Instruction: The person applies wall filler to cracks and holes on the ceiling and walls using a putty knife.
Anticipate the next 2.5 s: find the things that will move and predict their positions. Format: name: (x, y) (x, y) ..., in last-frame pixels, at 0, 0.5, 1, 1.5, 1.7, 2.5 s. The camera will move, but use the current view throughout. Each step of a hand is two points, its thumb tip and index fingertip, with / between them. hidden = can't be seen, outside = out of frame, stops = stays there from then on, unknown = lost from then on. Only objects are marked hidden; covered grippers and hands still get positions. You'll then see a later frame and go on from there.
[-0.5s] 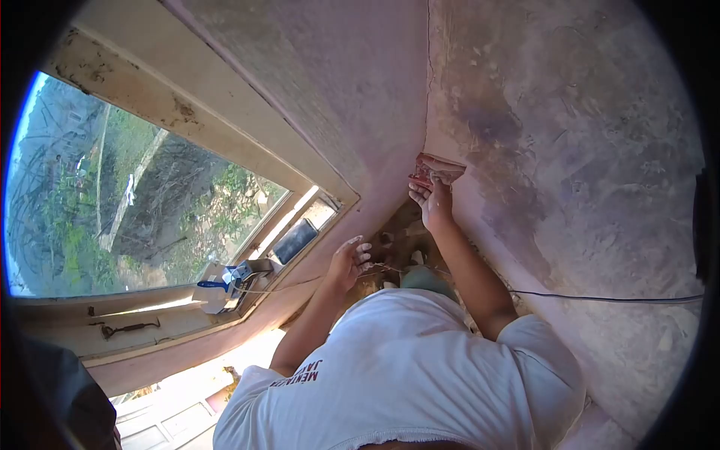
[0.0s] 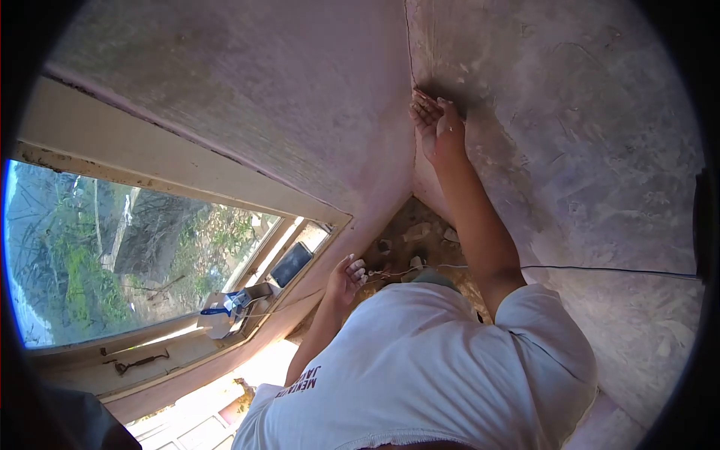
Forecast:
red plastic putty scraper: (433, 99) (446, 170) (455, 140) (438, 150) (433, 148) (415, 155)
left hand: (348, 258)/(354, 256) (354, 247)/(359, 246) (330, 257)/(335, 257) (307, 279)/(313, 279) (307, 283)/(314, 284) (320, 278)/(328, 278)
right hand: (440, 102)/(427, 95) (434, 174)/(434, 170) (442, 154)/(444, 143) (436, 148)/(432, 143) (424, 159)/(422, 152) (412, 158)/(409, 154)

